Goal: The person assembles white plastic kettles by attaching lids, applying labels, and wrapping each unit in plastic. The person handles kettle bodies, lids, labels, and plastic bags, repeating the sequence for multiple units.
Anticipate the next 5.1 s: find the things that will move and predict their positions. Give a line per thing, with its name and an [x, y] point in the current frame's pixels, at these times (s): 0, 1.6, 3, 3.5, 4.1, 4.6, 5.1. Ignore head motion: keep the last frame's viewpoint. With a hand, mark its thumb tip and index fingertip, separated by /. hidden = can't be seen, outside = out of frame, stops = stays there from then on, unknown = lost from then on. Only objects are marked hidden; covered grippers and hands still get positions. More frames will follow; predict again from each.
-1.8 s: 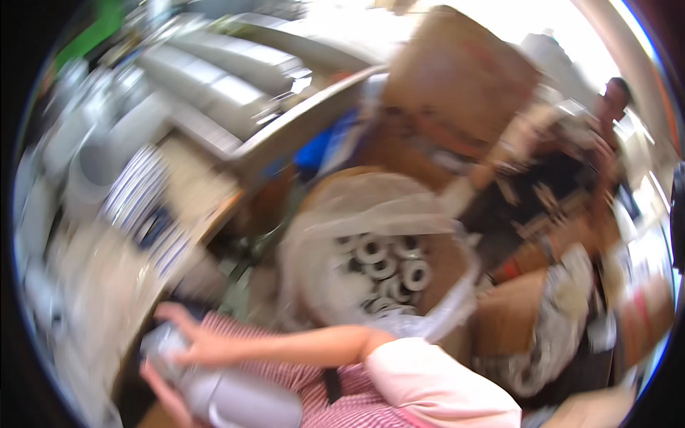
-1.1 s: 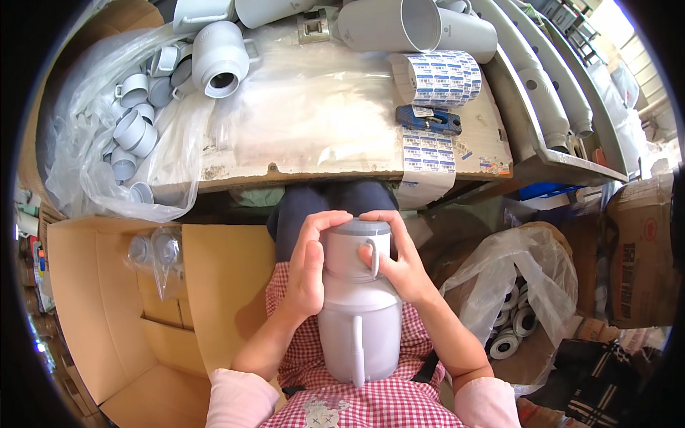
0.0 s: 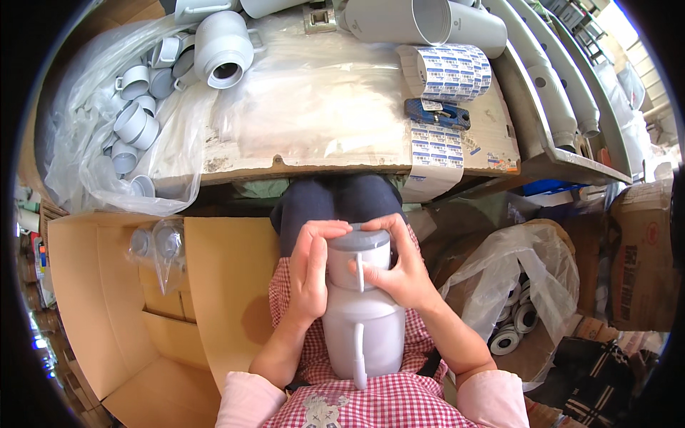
white plastic kettle body: [364, 330] [357, 271] [130, 333] [132, 264] hidden hidden hidden
cup lid with gray top: [359, 257] [332, 214] [141, 276] [119, 254] hidden hidden hidden
clear plastic bag: hidden [307, 109] [142, 312] [129, 261] hidden hidden hidden
white plastic kettle body: [554, 105] [554, 105] [554, 105] [554, 105] [554, 105] [544, 102] [603, 143]
left hand: [319, 240]/[344, 233] [246, 161]/[248, 160] [129, 311]/[131, 308] [157, 281]/[157, 282] [146, 271]/[148, 267] [187, 262]/[196, 249] [235, 244]/[249, 237]
right hand: [351, 268]/[364, 229] [363, 120]/[363, 156] [442, 278]/[441, 280] [448, 265]/[445, 269] [448, 244]/[447, 248] [549, 139]/[569, 132] [606, 193]/[627, 176]

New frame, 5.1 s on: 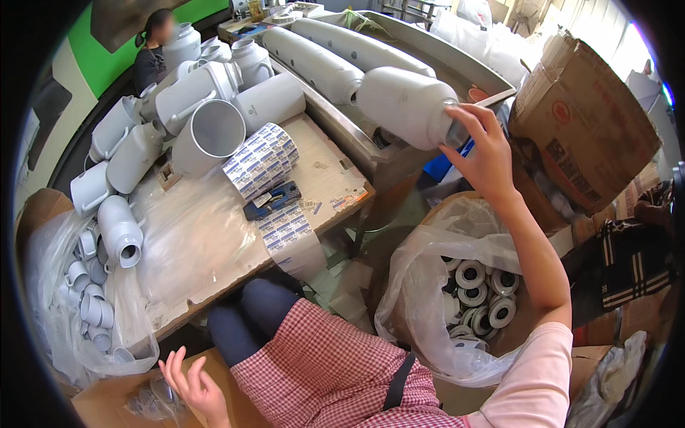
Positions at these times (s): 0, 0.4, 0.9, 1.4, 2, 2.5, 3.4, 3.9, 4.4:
white plastic kettle body: [409, 107] [413, 132] [275, 373] [273, 363] [277, 370] [273, 370] [276, 382] [276, 381] [286, 377]
small blue and white label: hidden hidden hidden hidden [286, 242] [297, 254] [266, 355] [265, 355] [260, 356]
left hand: [193, 372]/[198, 364] [207, 361]/[202, 347] [201, 347]/[221, 375] [225, 349]/[232, 371] [208, 361]/[236, 368] [212, 361]/[238, 365] [249, 361]/[252, 359] [260, 361]/[253, 358] [252, 365]/[253, 362]
right hand: [453, 143]/[455, 110] [468, 203]/[485, 165] [323, 266]/[327, 260] [299, 252]/[293, 247] [296, 241]/[295, 234] [306, 258]/[303, 253] [271, 350]/[271, 344] [271, 351]/[271, 345] [258, 352]/[261, 334]

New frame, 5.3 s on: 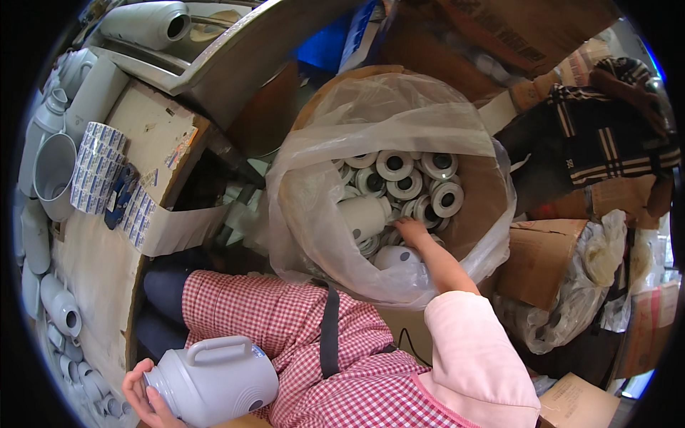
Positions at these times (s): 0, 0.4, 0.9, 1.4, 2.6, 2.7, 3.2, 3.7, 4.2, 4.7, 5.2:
white plastic kettle body: [214, 380] [210, 380] [189, 406] [173, 391] [187, 394] [182, 393] [182, 393] [225, 367] [210, 385] [229, 389] [208, 381]
small blue and white label: [257, 351] [257, 349] [193, 357] [163, 340] hidden hidden hidden hidden hidden hidden hidden
round threaded kettle base: [398, 221] [377, 203] [217, 310] [185, 365] hidden hidden hidden hidden hidden hidden hidden
cup lid with gray top: [91, 389] [91, 389] [91, 389] [91, 389] [91, 389] [89, 386] [152, 345] [161, 328] [168, 339] [185, 355] [165, 345]
left hand: [147, 385]/[141, 368] [159, 388]/[140, 362] outside/[159, 426] [165, 411]/[163, 391] [99, 360]/[89, 355] [86, 384]/[77, 381] [121, 362]/[122, 348] [131, 347]/[135, 313] [137, 379]/[144, 333] [152, 386]/[160, 359] [136, 362]/[144, 344]
right hand: [404, 234]/[396, 226] [392, 209]/[384, 189] [242, 338]/[193, 266] [217, 402]/[156, 319] [193, 389]/[173, 372] [188, 391]/[176, 377] [163, 366]/[112, 327] [149, 344]/[146, 312] [154, 346]/[152, 319] [169, 356]/[164, 335] [110, 290]/[108, 283]

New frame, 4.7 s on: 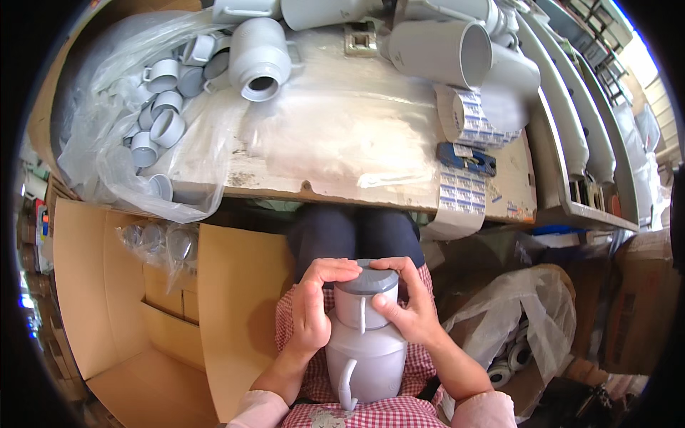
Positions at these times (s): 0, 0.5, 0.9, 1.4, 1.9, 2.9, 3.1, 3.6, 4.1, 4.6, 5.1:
white plastic kettle body: [366, 358] [360, 337] [363, 332] [363, 332] [363, 332] [377, 357] [332, 349] [200, 321] hidden hidden hidden
cup lid with gray top: [365, 296] [359, 269] [363, 266] [363, 266] [363, 266] [381, 271] [256, 273] [199, 339] hidden hidden hidden
clear plastic bag: [342, 139] [329, 132] [327, 126] [337, 135] [357, 132] [380, 322] [314, 326] [200, 322] hidden hidden hidden
left hand: [309, 278]/[349, 274] [318, 240]/[345, 241] [335, 145]/[340, 146] [347, 185]/[330, 150] [311, 127]/[329, 128] [351, 378]/[370, 373] [281, 369]/[291, 359] [181, 292]/[183, 296] [179, 241]/[178, 241] [193, 262]/[193, 256] [267, 241]/[267, 234]
right hand: [374, 291]/[373, 265] [338, 147]/[343, 142] [347, 133]/[352, 126] [371, 109]/[370, 121] [414, 92]/[404, 103] [437, 396]/[434, 393] [448, 348]/[445, 344] [451, 335]/[447, 326] [477, 294]/[477, 293] [593, 184]/[616, 184] [607, 183]/[627, 180]

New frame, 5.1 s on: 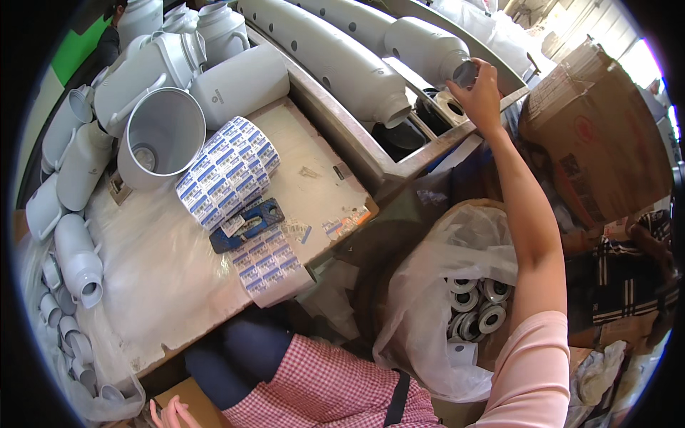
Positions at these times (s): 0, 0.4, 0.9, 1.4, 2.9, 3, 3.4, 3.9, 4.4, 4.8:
white plastic kettle body: [428, 51] [547, 97] [297, 419] [271, 423] outside outside outside [258, 418] [263, 421] outside
small blue and white label: hidden hidden hidden hidden [259, 416] [259, 416] [258, 409] [253, 366] [325, 409] [344, 409]
left hand: [177, 403]/[176, 396] [193, 423]/[193, 418] outside/[196, 412] [221, 398]/[229, 417] [250, 422]/[247, 417] [251, 422]/[247, 417] [258, 415]/[246, 417] outside outside/[198, 406] outside/[229, 424]
right hand: [452, 82]/[474, 60] [553, 160]/[579, 137] [410, 393]/[388, 354] [323, 245]/[322, 256] [264, 412]/[264, 405] [263, 412]/[264, 406] [269, 409]/[270, 403] [258, 359]/[262, 376] [463, 321]/[466, 323] [449, 322]/[450, 317]

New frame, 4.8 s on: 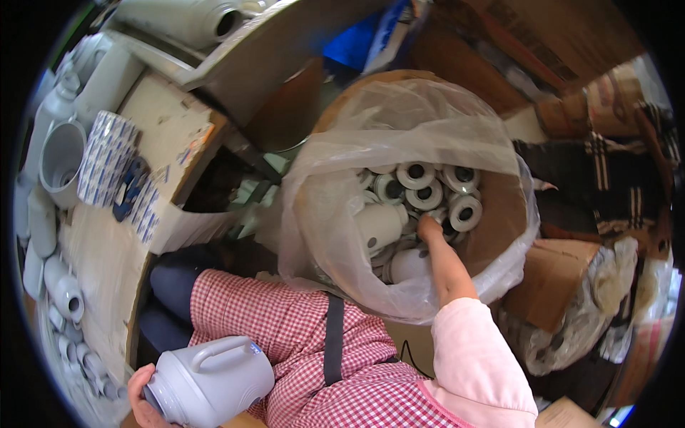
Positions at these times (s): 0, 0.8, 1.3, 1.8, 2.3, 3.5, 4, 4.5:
white plastic kettle body: [212, 380] [196, 384] [182, 407] [197, 374] [174, 396] [196, 401] [163, 386] [213, 381]
small blue and white label: [255, 348] [207, 358] [181, 362] [180, 323] [173, 365] hidden hidden [250, 415]
round threaded kettle base: [430, 225] [460, 215] [209, 326] [170, 369] [186, 372] hidden hidden hidden
cup lid with gray top: [95, 366] [95, 366] [95, 366] [95, 366] [95, 366] [95, 366] [93, 357] [155, 330]
left hand: [137, 397]/[144, 369] [211, 417]/[169, 383] outside/[153, 425] [168, 404]/[166, 388] [163, 427]/[157, 405] [154, 366]/[153, 348] [90, 355]/[93, 355] [129, 317]/[142, 306]
right hand: [423, 225]/[424, 219] [442, 203]/[445, 205] [237, 352]/[205, 335] [195, 400]/[146, 325] [176, 384]/[160, 319] [194, 396]/[168, 365] [159, 381]/[152, 363] [157, 345]/[137, 304]

